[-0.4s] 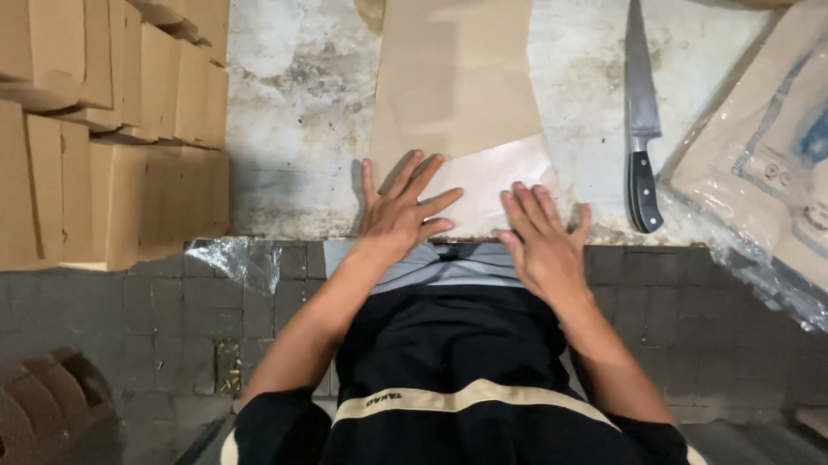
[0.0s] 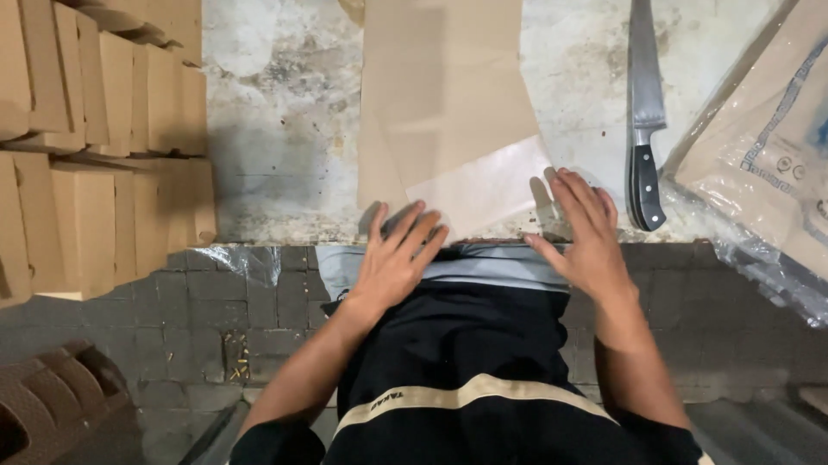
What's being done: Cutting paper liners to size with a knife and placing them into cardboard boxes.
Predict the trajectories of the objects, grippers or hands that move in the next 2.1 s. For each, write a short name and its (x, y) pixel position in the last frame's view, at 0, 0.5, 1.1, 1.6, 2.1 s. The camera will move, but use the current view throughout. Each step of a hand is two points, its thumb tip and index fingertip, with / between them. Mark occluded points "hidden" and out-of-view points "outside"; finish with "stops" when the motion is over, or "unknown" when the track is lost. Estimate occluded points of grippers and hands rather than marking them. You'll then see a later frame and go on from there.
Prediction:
folded brown paper liner: (468, 174) (479, 206) (482, 202) (477, 183) (473, 177)
left hand: (444, 254)/(447, 230) (426, 275)/(436, 271) (412, 232)/(424, 226) (418, 204)/(400, 181) (412, 193)/(401, 167)
right hand: (527, 234)/(554, 180) (539, 225)/(533, 206) (545, 217)/(544, 206) (540, 200)/(556, 193) (534, 191)/(547, 183)

